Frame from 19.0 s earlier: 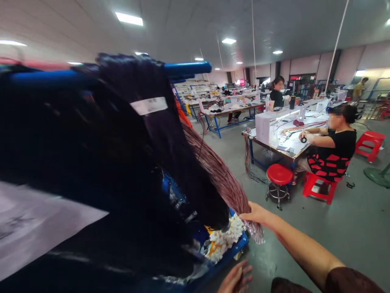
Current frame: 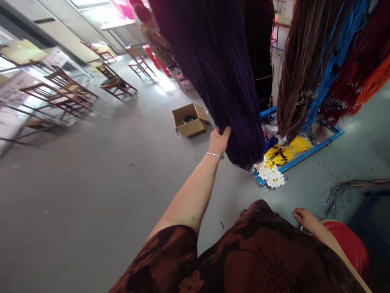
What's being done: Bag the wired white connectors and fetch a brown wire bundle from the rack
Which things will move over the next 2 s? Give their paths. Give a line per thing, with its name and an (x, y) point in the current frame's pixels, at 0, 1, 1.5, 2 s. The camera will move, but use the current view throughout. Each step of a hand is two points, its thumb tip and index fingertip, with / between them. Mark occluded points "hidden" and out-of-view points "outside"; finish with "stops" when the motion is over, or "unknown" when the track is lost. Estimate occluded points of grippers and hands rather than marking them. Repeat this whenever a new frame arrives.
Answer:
dark purple wire bundle: (216, 69) (257, 68) (253, 87) (249, 91)
left hand: (231, 127)/(230, 128) (211, 196)/(214, 193) unknown
right hand: (294, 214)/(293, 218) (253, 123)/(262, 117) (256, 125)/(265, 119) (252, 126)/(262, 119)

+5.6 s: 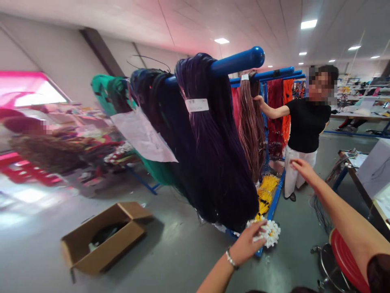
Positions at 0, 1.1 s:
left hand: (262, 245)/(265, 224) (251, 108)/(242, 108)
right hand: (290, 162)/(288, 163) (248, 100)/(243, 100)

